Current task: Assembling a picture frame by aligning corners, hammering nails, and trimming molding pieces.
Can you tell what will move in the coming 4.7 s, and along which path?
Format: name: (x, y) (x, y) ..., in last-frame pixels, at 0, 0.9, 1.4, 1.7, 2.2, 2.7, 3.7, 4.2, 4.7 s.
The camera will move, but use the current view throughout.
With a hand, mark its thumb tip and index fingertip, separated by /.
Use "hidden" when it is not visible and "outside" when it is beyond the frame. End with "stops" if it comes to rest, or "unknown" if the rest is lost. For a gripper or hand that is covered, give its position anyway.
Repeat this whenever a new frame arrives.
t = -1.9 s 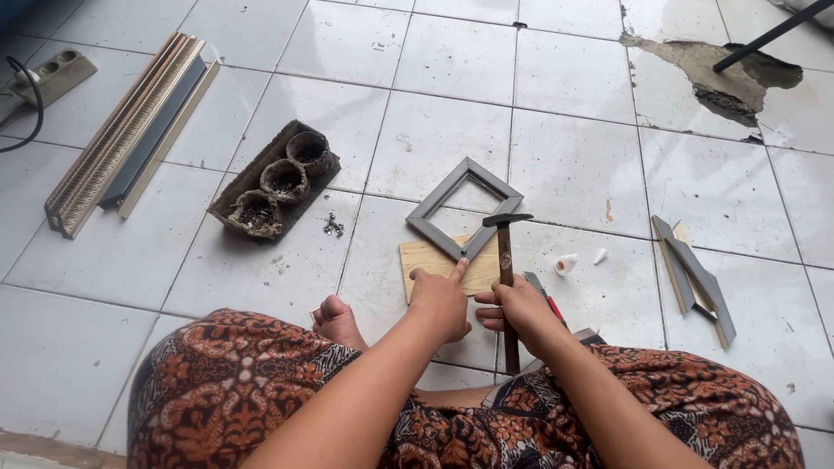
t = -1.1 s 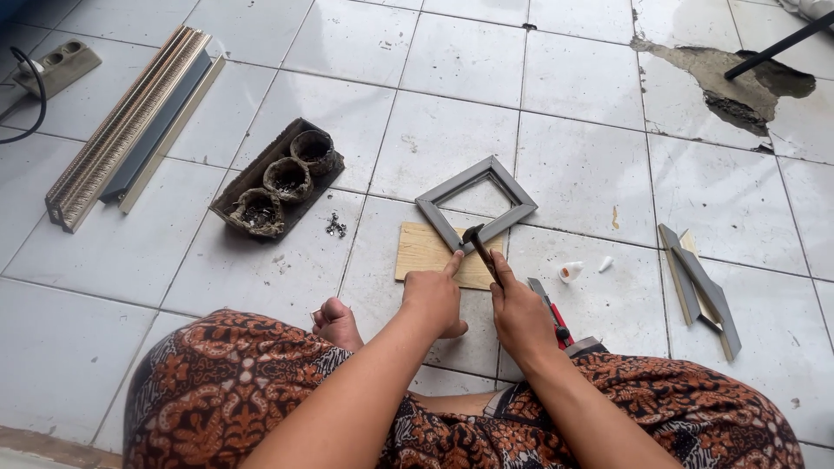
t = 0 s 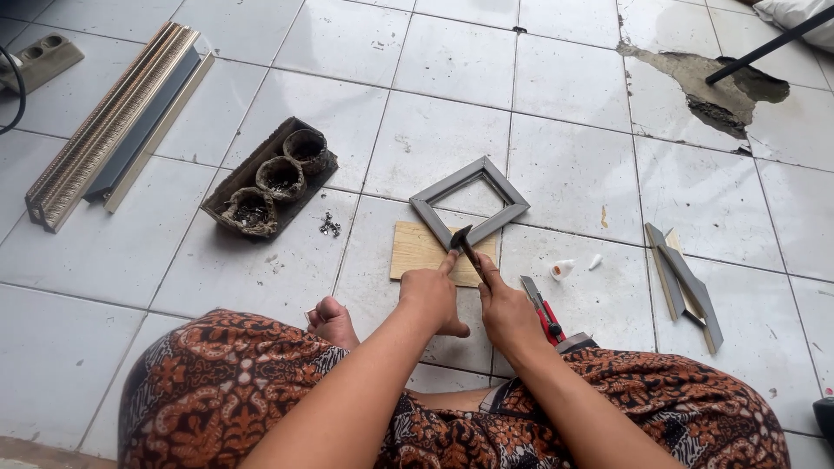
wooden-handled hammer: (478, 266) (448, 243) (393, 279) stops
left hand: (464, 329)/(437, 292) (465, 295)/(455, 289) (446, 215)/(448, 213) (438, 191)/(433, 206) (430, 182)/(430, 202) (503, 249)/(511, 256) (449, 305)/(451, 259) stops
right hand: (482, 286)/(478, 254) (466, 287)/(468, 285) (346, 234)/(339, 224) (301, 219)/(311, 222) (288, 213)/(295, 219) (430, 225)/(429, 223) (469, 240)/(467, 234) (463, 242)/(460, 237) (461, 242)/(460, 238)

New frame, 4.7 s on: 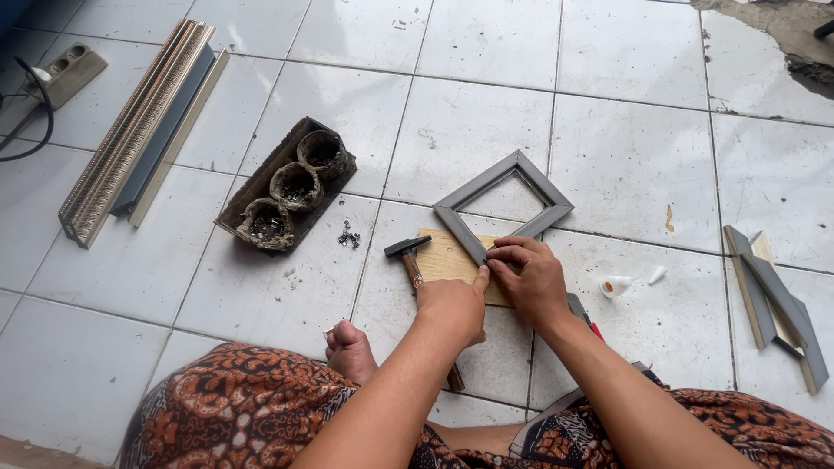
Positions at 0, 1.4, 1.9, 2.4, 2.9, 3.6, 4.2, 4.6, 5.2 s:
wooden-handled hammer: (416, 276) (541, 284) (516, 275) (513, 271) (517, 265) (536, 274) (487, 343) (500, 351) (500, 351)
gray picture frame: (503, 208) (503, 208) (503, 208) (503, 208) (503, 208) (503, 208) (497, 219) (521, 208) (492, 205)
left hand: (479, 332)/(478, 272) (506, 335)/(483, 318) (516, 337)/(478, 323) (512, 352)/(479, 326) (514, 352)/(478, 328) (490, 326)/(481, 322) (484, 290)/(488, 259) (493, 250)/(496, 234) (477, 234)/(463, 245)
right hand: (490, 259)/(489, 254) (541, 311)/(538, 272) (532, 310)/(525, 265) (528, 308)/(516, 262) (528, 304)/(524, 256) (536, 304)/(539, 297) (505, 313)/(510, 327) (576, 227)/(549, 251) (527, 249)/(509, 256)

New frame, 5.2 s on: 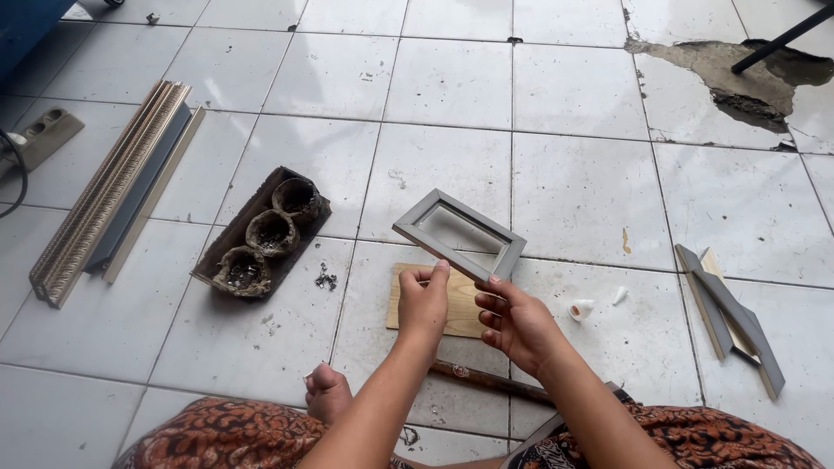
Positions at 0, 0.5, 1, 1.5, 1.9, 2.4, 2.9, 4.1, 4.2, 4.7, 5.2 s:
left hand: (444, 266)/(434, 277) (437, 281)/(420, 269) (399, 231)/(410, 236) (370, 204)/(382, 212) (345, 215)/(354, 214) (349, 219)/(352, 217) (376, 278)/(433, 274) (452, 358)/(446, 351) (440, 359)/(440, 355) (421, 353)/(415, 347) (441, 342)/(446, 304)
right hand: (492, 277)/(477, 285) (472, 296)/(465, 318) (400, 332)/(401, 353) (322, 304)/(326, 315) (372, 261)/(372, 266) (284, 259)/(291, 260) (410, 311)/(413, 298) (517, 355)/(514, 334) (516, 355)/(513, 336) (491, 321)/(483, 306) (468, 291)/(453, 280)

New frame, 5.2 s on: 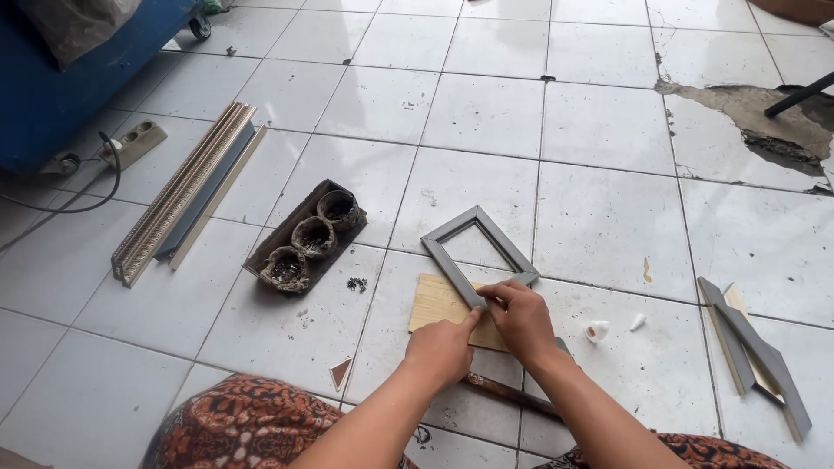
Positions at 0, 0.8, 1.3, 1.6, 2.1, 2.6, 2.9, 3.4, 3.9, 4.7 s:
left hand: (465, 346)/(472, 313) (451, 347)/(443, 316) (451, 381)/(457, 333) (447, 392)/(442, 329) (457, 385)/(458, 333) (446, 377)/(457, 332) (453, 378)/(468, 330) (457, 349)/(466, 317) (470, 335)/(471, 314) (457, 321)/(462, 309)
right hand: (494, 301)/(480, 290) (492, 307)/(503, 281) (474, 355)/(480, 330) (454, 343)/(449, 319) (460, 334)/(457, 318) (447, 346)/(455, 329) (450, 326)/(457, 311) (496, 319)/(498, 306) (485, 303)/(485, 294) (473, 300)/(475, 301)

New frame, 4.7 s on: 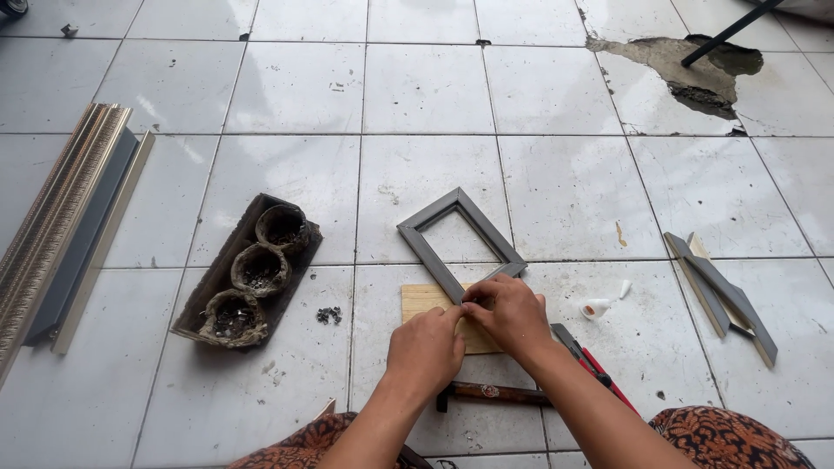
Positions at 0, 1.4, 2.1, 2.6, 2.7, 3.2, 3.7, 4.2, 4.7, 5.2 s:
wooden-handled hammer: (500, 393) (500, 393) (516, 379) (503, 392) (503, 392) (503, 392) (503, 392) (503, 392) (503, 392) (488, 397)
right hand: (464, 307)/(466, 307) (478, 302)/(480, 292) (523, 402)/(525, 396) (471, 301)/(474, 291) (472, 296)/(473, 293) (469, 295)/(466, 289) (474, 295)/(469, 277) (473, 298)/(471, 294) (471, 299)/(469, 291) (491, 425)/(491, 393)

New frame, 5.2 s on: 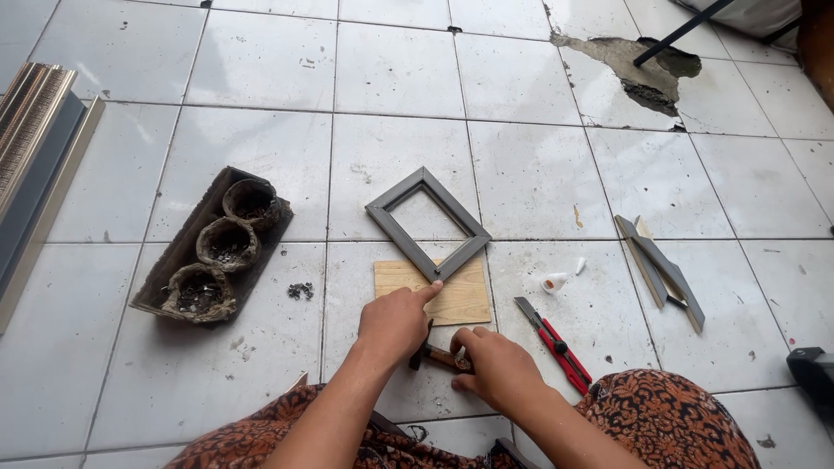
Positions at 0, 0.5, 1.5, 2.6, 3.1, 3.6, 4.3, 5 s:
wooden-handled hammer: (456, 362) (489, 290) (461, 297) (470, 293) (462, 368) stops
left hand: (416, 312)/(435, 288) (413, 313)/(437, 285) (417, 316)/(438, 288) (418, 313)/(435, 295) (371, 234)/(425, 243) (392, 234)/(418, 239) (437, 330)/(429, 283) (440, 329)/(429, 285)
right hand: (459, 386)/(459, 358) (482, 306)/(490, 263) (459, 315)/(456, 272) (470, 307)/(471, 293) (436, 323)/(447, 336) (437, 266)/(434, 267) (445, 275)/(434, 269) (440, 280)/(444, 242)

